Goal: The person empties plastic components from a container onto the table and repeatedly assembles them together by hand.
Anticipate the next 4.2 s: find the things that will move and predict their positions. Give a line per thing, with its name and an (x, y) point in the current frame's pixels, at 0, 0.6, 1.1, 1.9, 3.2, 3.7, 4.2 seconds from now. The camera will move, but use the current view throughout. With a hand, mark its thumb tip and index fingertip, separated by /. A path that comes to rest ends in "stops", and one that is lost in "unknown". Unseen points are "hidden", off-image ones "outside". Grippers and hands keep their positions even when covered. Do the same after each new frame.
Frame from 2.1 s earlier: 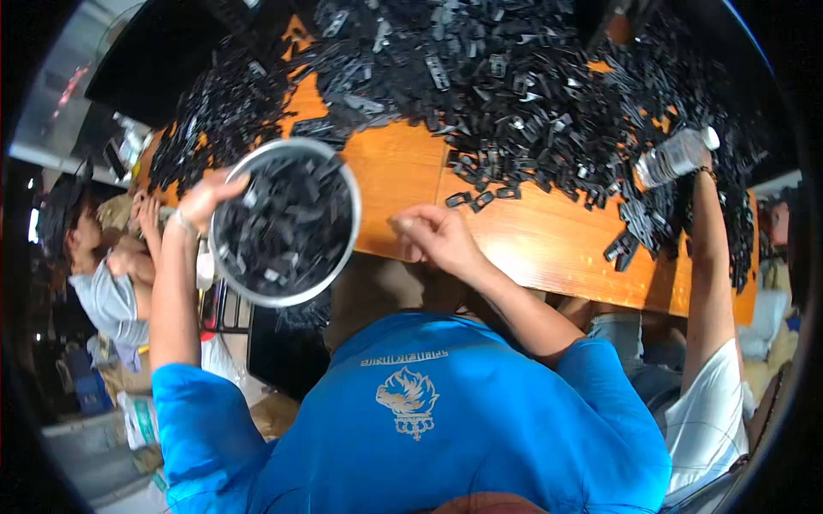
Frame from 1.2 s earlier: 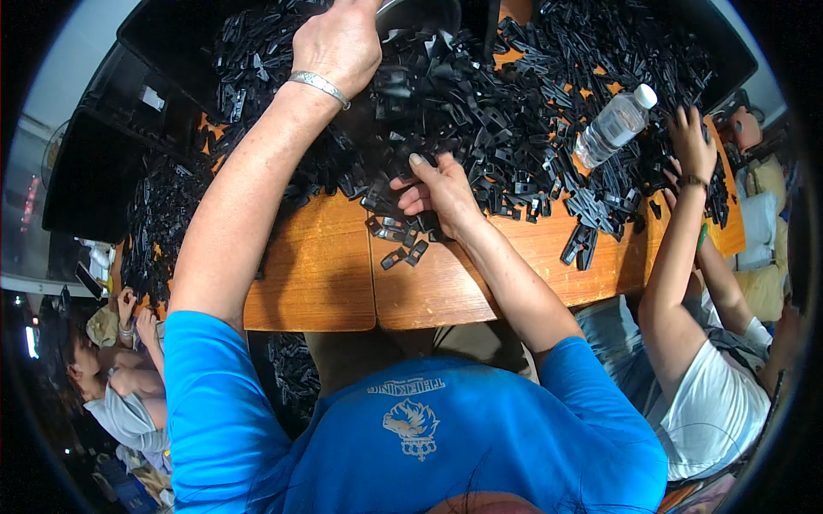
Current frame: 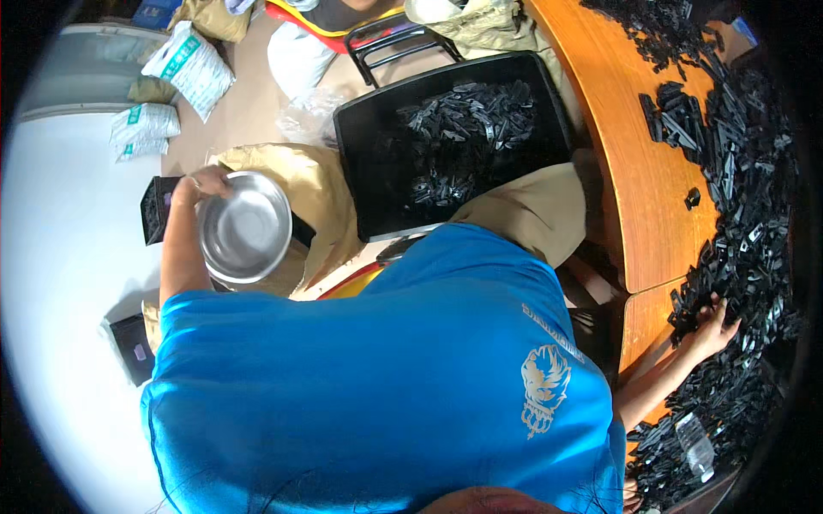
long black plastic clip body: (651, 117) (651, 117) (652, 139) (649, 190) hidden hidden hidden
small black plastic clip cap: (693, 198) (693, 198) (688, 193) (671, 225) hidden hidden hidden
long black plastic clip body: hidden hidden (678, 149) (678, 149) (675, 157) (652, 163) (654, 184)
small black plastic clip cap: hidden hidden hidden hidden (715, 250) (667, 215) (668, 218)
left hand: (231, 194)/(233, 182) (570, 61)/(572, 48) (645, 147)/(652, 130) (638, 185)/(647, 175) (658, 151)/(668, 142) (636, 151)/(630, 148) (638, 166)/(653, 165)
right hand: (724, 300)/(740, 310) (704, 276)/(715, 267) (680, 195)/(690, 196) (660, 235)/(670, 229) (710, 253)/(720, 254) (667, 230)/(672, 224) (660, 228)/(674, 219)

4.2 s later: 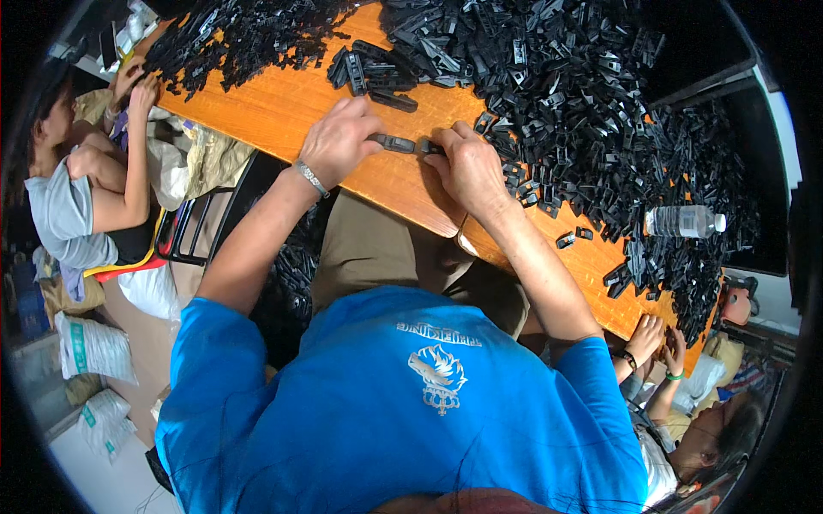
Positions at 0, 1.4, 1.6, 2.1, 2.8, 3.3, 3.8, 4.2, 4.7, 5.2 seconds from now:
long black plastic clip body: (393, 100) (398, 111) (394, 133) (382, 139) (357, 160) hidden hidden hidden hidden hidden
small black plastic clip cap: hidden (460, 117) (437, 150) (415, 139) (372, 160) hidden hidden hidden hidden hidden
long black plastic clip body: hidden hidden hidden hidden (356, 74) (355, 69) (366, 119) (380, 134) (392, 147) (393, 147)
small black plastic clip cap: hidden hidden hidden hidden (472, 131) (460, 121) (432, 158) (434, 158) (436, 154) (416, 149)
left hand: (370, 146)/(379, 131) (388, 111)/(390, 100) (384, 144)/(377, 135) (376, 146)/(370, 132) (345, 171)/(343, 158) (347, 95)/(363, 78) (356, 102)/(357, 93) (359, 140)/(352, 133) (374, 143)/(382, 124) (386, 155)/(384, 142)
right hand: (434, 161)/(437, 142) (470, 127)/(461, 112) (436, 156)/(434, 140) (411, 149)/(409, 134) (382, 170)/(381, 155) (463, 131)/(459, 119) (433, 168)/(435, 154) (441, 168)/(448, 157) (437, 166)/(443, 152) (420, 156)/(415, 140)

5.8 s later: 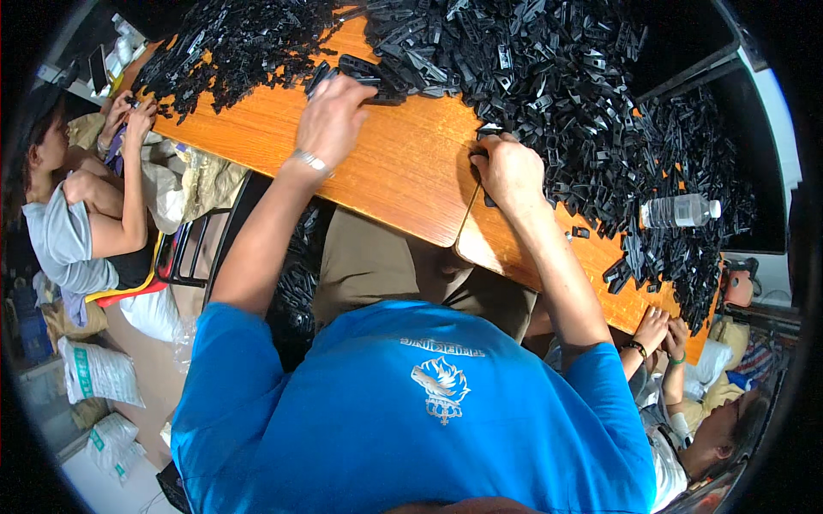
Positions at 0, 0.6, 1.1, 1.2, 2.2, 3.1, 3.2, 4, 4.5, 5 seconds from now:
long black plastic clip body: (381, 98) (381, 120) (384, 150) (384, 149) hidden hidden hidden hidden hidden hidden
small black plastic clip cap: (478, 152) (473, 173) (449, 153) (417, 144) hidden hidden hidden hidden hidden hidden
long black plastic clip body: hidden hidden hidden (365, 79) (365, 79) (366, 128) (368, 128) (369, 135) hidden hidden
small black plastic clip cap: hidden hidden hidden hidden hidden (433, 165) (427, 158) (384, 134) hidden hidden
long black plastic clip body: hidden hidden hidden hidden hidden (373, 93) (373, 93) (373, 93) (373, 93) (374, 112)
small black plastic clip cap: hidden hidden hidden hidden hidden hidden hidden hidden (491, 196) (447, 168)
left hand: (365, 113)/(370, 94) (375, 125)/(375, 115) (374, 158)/(369, 143) (377, 159)/(371, 144) (336, 111)/(346, 88) (349, 132)/(343, 125) (357, 124)/(359, 111) (365, 143)/(361, 134) (341, 114)/(349, 93) (372, 125)/(370, 94)
right hand: (480, 162)/(489, 152) (477, 182)/(476, 166) (448, 164)/(458, 152) (419, 156)/(425, 142) (447, 144)/(461, 137) (446, 173)/(449, 169) (434, 170)/(437, 156) (384, 142)/(384, 131) (493, 208)/(491, 181) (447, 179)/(455, 165)

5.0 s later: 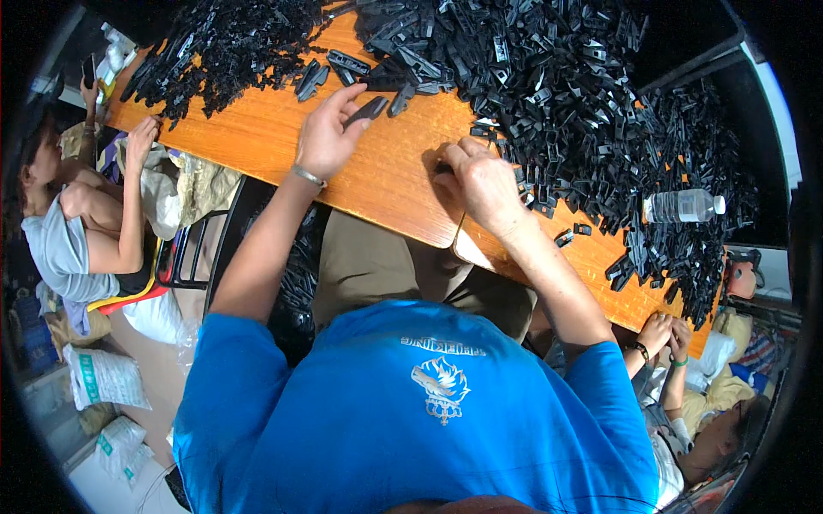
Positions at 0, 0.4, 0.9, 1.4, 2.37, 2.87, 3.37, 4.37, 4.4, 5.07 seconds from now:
long black plastic clip body: (366, 112) (368, 148) (373, 161) (374, 160) hidden hidden hidden hidden hidden hidden
small black plastic clip cap: (444, 167) (443, 177) (422, 165) (401, 154) hidden hidden hidden hidden hidden hidden
long black plastic clip body: hidden (400, 100) (400, 100) (400, 100) (397, 83) (391, 124) (380, 142) hidden hidden hidden
small black plastic clip cap: hidden hidden hidden hidden (473, 107) (438, 161) (408, 140) hidden hidden hidden
long black plastic clip body: hidden hidden hidden hidden hidden (375, 87) (375, 87) (379, 89) (382, 90) (383, 148)
small black plastic clip cap: hidden hidden hidden hidden hidden (499, 152) (499, 152) (482, 158) (480, 158) (445, 174)
left hand: (365, 125)/(363, 93) (378, 160)/(368, 143) (367, 169)/(358, 156) (370, 170)/(365, 158) (399, 104)/(391, 95) (377, 130)/(382, 110) (374, 150)/(370, 136) (372, 98)/(373, 79) (374, 98)/(374, 80) (363, 142)/(381, 129)
right hand: (444, 179)/(451, 164) (454, 186)/(447, 172) (452, 174)/(448, 164) (411, 164)/(404, 149) (476, 136)/(473, 129) (431, 167)/(430, 150) (411, 149)/(411, 133) (500, 166)/(486, 145) (498, 166)/(484, 145) (453, 176)/(448, 165)

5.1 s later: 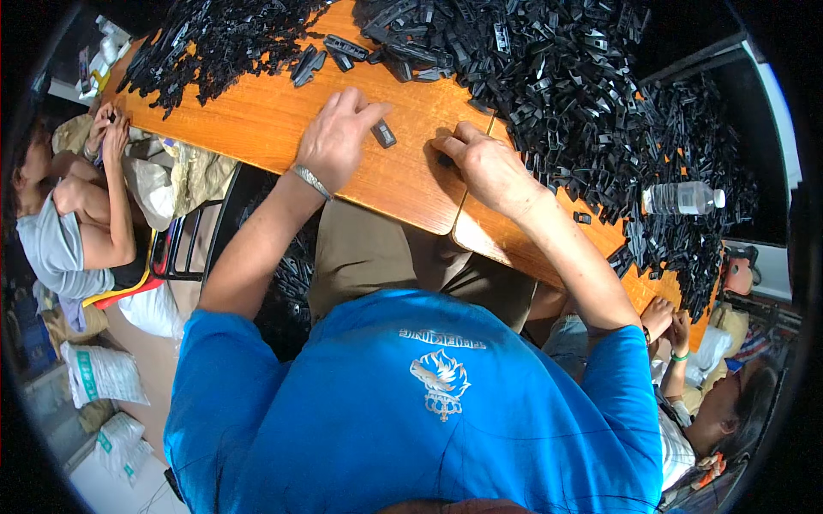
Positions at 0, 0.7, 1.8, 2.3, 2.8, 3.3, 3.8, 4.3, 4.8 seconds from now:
small black plastic clip cap: (445, 159) (403, 126) hidden hidden hidden hidden hidden hidden hidden
long black plastic clip body: (347, 48) (347, 48) (345, 58) (390, 121) (389, 148) (376, 121) (369, 129) (364, 128) hidden
small black plastic clip cap: hidden hidden (465, 149) (419, 139) (447, 167) (435, 168) (419, 140) (381, 124) hidden
left hand: (362, 127)/(380, 114) (370, 140)/(366, 127) (344, 62)/(358, 48) (370, 107)/(388, 96) (388, 140)/(390, 134) (380, 106)/(378, 104) (364, 138)/(353, 125) (368, 136)/(359, 124) (263, 116)/(269, 94)
right hand: (453, 162)/(448, 151) (409, 135)/(404, 119) (467, 161)/(463, 143) (408, 148)/(412, 126) (431, 174)/(436, 156) (442, 181)/(441, 162) (429, 154)/(422, 133) (391, 134)/(380, 118) (260, 281)/(250, 253)

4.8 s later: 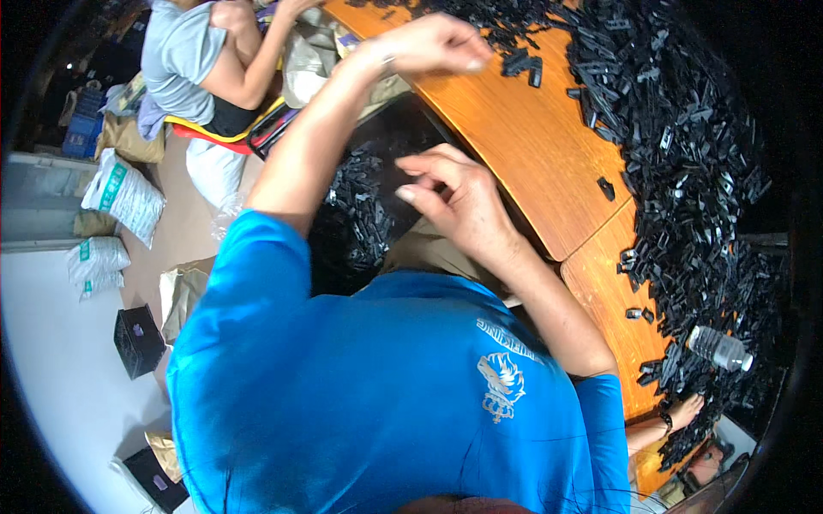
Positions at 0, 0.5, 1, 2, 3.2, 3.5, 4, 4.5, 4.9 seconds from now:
long black plastic clip body: (535, 72) (535, 72) (535, 72) (535, 72) (535, 72) (535, 72) (532, 101) (528, 136) (523, 145)
small black plastic clip cap: (606, 189) (606, 189) (606, 189) (606, 189) (603, 181) (588, 176) (583, 185) (578, 194) (551, 148)
left hand: (480, 74)/(485, 61) outside outside outside (516, 73)/(515, 57) (528, 74)/(524, 64) (547, 80)/(543, 69) (516, 138)/(520, 125) (513, 147)/(515, 136)
right hand: (402, 196)/(406, 168) (339, 211)/(361, 170) (317, 300)/(333, 279) (385, 211)/(339, 194) (602, 189)/(616, 179) (588, 186)/(593, 175) (583, 202)/(583, 189) (573, 204)/(581, 191) (547, 162)/(553, 146)

